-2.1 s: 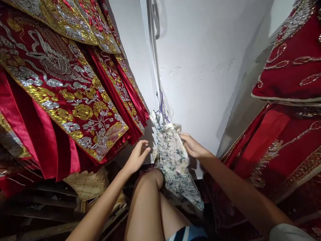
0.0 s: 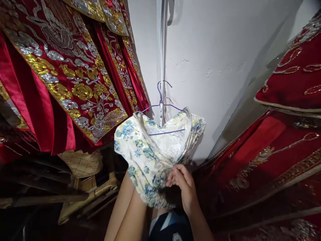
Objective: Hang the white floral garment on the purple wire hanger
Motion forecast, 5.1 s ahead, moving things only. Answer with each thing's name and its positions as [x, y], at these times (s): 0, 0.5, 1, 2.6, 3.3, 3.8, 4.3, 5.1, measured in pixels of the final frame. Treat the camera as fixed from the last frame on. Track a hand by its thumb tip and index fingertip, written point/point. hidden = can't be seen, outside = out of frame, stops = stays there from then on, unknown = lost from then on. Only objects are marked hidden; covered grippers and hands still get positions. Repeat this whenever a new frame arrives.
white floral garment: [156, 155] [151, 152] [159, 148] [156, 143] [170, 173] [162, 182] [163, 163] [161, 152]
purple wire hanger: hidden [160, 115] [160, 115] [152, 114] [152, 111] stops
right hand: [175, 170]/[172, 174] [160, 164]/[159, 168] [166, 169]/[164, 174] [163, 158]/[163, 165] [179, 156]/[162, 162] [162, 174]/[153, 161] [172, 131]/[171, 120] [179, 128]/[184, 134]

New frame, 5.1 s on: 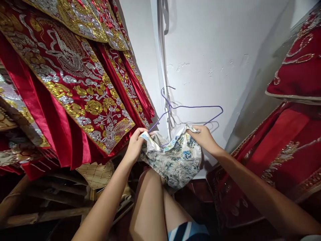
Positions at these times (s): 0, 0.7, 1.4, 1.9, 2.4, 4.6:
white floral garment: [173, 157] [178, 156] [177, 153] [176, 151] [181, 139] [164, 143]
purple wire hanger: [178, 114] [178, 114] [173, 112] [169, 111] [164, 100] [177, 115]
right hand: [188, 131]/[194, 137] [205, 117]/[207, 116] unknown

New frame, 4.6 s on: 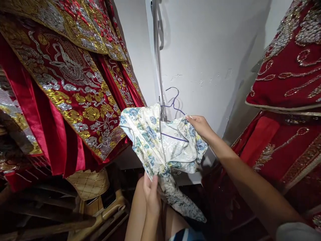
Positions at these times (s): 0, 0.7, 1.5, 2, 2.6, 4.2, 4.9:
white floral garment: [160, 147] [162, 155] [166, 155] [167, 148] [168, 150] [189, 197] [183, 193]
purple wire hanger: [172, 120] [167, 126] [168, 124] stops
left hand: [156, 173]/[151, 162] [170, 185]/[166, 176] [176, 194]/[172, 181] [177, 181]/[176, 181] [175, 181]/[177, 186] [186, 182]/[189, 189] [162, 153]/[170, 155]
right hand: [184, 115]/[186, 124] [186, 153]/[179, 148] [175, 175]/[178, 182] [177, 182]/[180, 190] [171, 125]/[170, 130] [187, 171]/[180, 181] [179, 175]/[170, 173]

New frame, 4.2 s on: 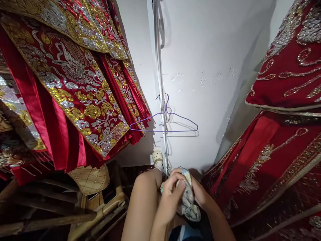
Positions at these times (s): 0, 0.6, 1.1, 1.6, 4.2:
white floral garment: [187, 194] [180, 190] [172, 180] [162, 168] [190, 144]
purple wire hanger: [165, 122] [165, 122] [165, 122] [165, 122] [188, 101]
left hand: [183, 179]/[187, 186] [161, 151]/[169, 153] [159, 180]/[155, 188] unknown
right hand: [185, 170]/[178, 179] [177, 173]/[168, 171] [181, 157]/[177, 156] [173, 139]/[171, 141] unknown

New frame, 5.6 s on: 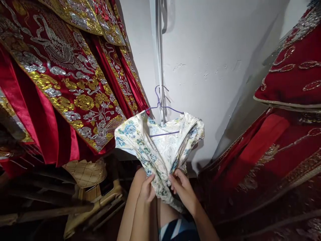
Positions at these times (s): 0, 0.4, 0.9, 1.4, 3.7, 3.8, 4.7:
white floral garment: [160, 151] [152, 147] [159, 150] [151, 151] [173, 165] [176, 178] [162, 159]
right hand: [171, 175]/[175, 183] [169, 172]/[169, 182] [168, 178]/[174, 185] [172, 174]/[179, 186] [178, 168]/[181, 177] [175, 161]/[172, 166] [172, 127]/[172, 131]

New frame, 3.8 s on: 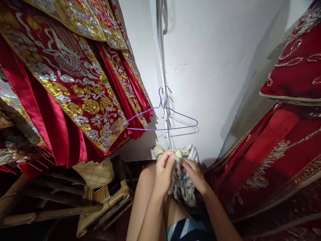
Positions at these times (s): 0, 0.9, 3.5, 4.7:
white floral garment: [183, 175] [168, 158] [181, 152] [176, 147]
purple wire hanger: [161, 118] [161, 118] [137, 112] [164, 117]
left hand: [173, 154]/[177, 158] [144, 159]/[143, 163] [146, 115]/[143, 125] unknown
right hand: [180, 159]/[177, 164] [176, 125]/[176, 130] [209, 110]/[179, 118] [217, 138]/[220, 137]

